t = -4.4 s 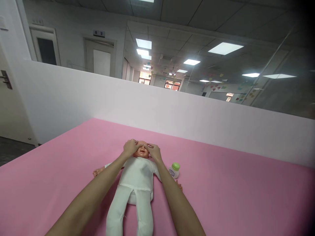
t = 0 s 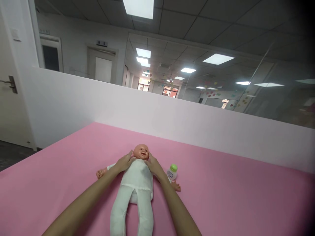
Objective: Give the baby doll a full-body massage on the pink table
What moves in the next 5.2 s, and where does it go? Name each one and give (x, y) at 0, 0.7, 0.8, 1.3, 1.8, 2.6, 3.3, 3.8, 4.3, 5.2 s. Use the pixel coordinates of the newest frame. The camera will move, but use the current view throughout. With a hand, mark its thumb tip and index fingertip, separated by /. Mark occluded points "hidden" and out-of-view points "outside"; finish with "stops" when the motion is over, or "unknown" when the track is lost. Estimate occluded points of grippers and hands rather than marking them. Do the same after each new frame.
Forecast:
left hand: (135, 158)/(134, 151) (122, 169)/(123, 161) (115, 167)/(115, 160) (107, 166)/(107, 162) (118, 155)/(117, 153) (122, 162)/(121, 159) (128, 165)/(128, 162) (126, 166)/(126, 164) (105, 157)/(105, 160) (123, 163)/(123, 161)
right hand: (144, 161)/(146, 151) (155, 178)/(156, 172) (165, 182)/(164, 176) (175, 183)/(174, 183) (172, 176)/(172, 176) (162, 173)/(163, 168) (157, 175)/(157, 169) (156, 178)/(156, 173) (180, 176)/(180, 177) (165, 174)/(167, 169)

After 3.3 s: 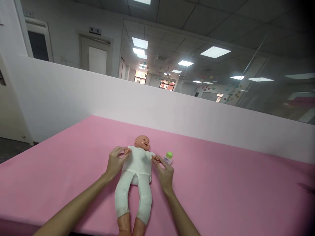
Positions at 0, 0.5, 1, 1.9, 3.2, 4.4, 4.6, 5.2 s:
left hand: (129, 152)/(129, 150) (128, 153)/(127, 152) (107, 147)/(107, 150) (125, 151)/(124, 150) (131, 150)/(130, 150) (136, 156)/(136, 158) (125, 148)/(123, 148) (119, 144)/(117, 145)
right hand: (155, 160)/(156, 156) (155, 163)/(155, 159) (175, 162)/(175, 162) (163, 160)/(164, 156) (152, 161)/(152, 157) (144, 167)/(141, 165) (160, 159)/(162, 155) (167, 156)/(168, 155)

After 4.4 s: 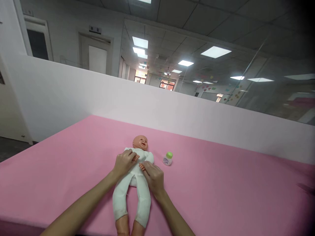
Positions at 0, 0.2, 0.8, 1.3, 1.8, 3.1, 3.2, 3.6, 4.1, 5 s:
left hand: (136, 156)/(135, 158) (125, 148)/(123, 148) (119, 144)/(117, 145) (135, 160)/(136, 162) (106, 149)/(104, 151) (109, 147)/(106, 148) (108, 149)/(105, 152) (105, 153)/(101, 154) (160, 154)/(165, 157) (159, 150)/(168, 151)
right hand: (144, 167)/(141, 165) (160, 159)/(162, 156) (167, 156)/(168, 155) (141, 169)/(137, 167) (175, 164)/(176, 166) (175, 162)/(177, 163) (174, 165)/(175, 168) (172, 168)/(174, 171) (173, 159)/(169, 153) (156, 156)/(157, 146)

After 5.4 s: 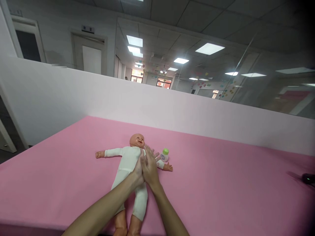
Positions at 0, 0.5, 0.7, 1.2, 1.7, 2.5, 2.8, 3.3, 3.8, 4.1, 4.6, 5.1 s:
right hand: (139, 158)/(143, 146) (148, 163)/(148, 157) (155, 165)/(155, 160) (154, 163)/(155, 155) (142, 161)/(143, 154) (167, 164)/(168, 167) (165, 161)/(168, 160) (153, 135)/(152, 137) (146, 144)/(148, 145) (148, 140)/(148, 142) (154, 172)/(151, 174) (153, 145)/(151, 145)

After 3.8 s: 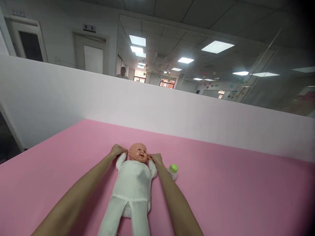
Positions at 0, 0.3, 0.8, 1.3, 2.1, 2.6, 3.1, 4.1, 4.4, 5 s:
baby doll in white outfit: (133, 182) (132, 182) (130, 188) (132, 185) (132, 181) (130, 189) (132, 184) (131, 185) (130, 186) (132, 181)
left hand: (130, 149)/(125, 150) (124, 145)/(122, 145) (99, 197)/(104, 202) (115, 154)/(115, 150) (123, 147)/(122, 146) (102, 203)/(105, 202) (121, 152)/(120, 149) (106, 176)/(107, 172) (101, 203)/(108, 204) (123, 145)/(123, 145)
right hand: (148, 155)/(150, 156) (150, 151)/(150, 153) (158, 201)/(154, 203) (156, 161)/(154, 160) (150, 153)/(150, 157) (158, 205)/(153, 208) (153, 159)/(151, 158) (159, 178)/(157, 176) (156, 206)/(150, 208) (151, 152)/(148, 155)

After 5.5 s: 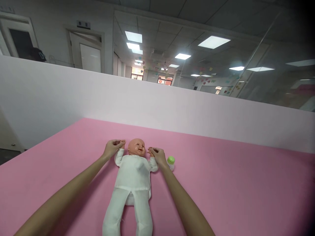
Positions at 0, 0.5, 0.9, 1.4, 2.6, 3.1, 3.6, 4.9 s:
left hand: (124, 142)/(124, 143) (106, 189)/(114, 191) (111, 167)/(115, 162) (125, 142)/(123, 145) (108, 174)/(115, 172) (124, 140)/(123, 142) (121, 143)/(121, 141) (95, 159)/(92, 161)
right hand: (149, 148)/(149, 152) (158, 186)/(153, 188) (157, 170)/(153, 169) (149, 147)/(149, 151) (158, 180)/(151, 179) (148, 145)/(147, 148) (150, 148)/(149, 146) (174, 173)/(176, 169)

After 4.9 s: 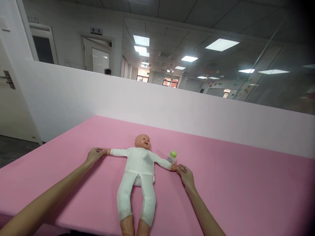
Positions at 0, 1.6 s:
left hand: (109, 149)/(105, 152) (158, 145)/(165, 144)
right hand: (176, 166)/(178, 164) (152, 162)/(154, 145)

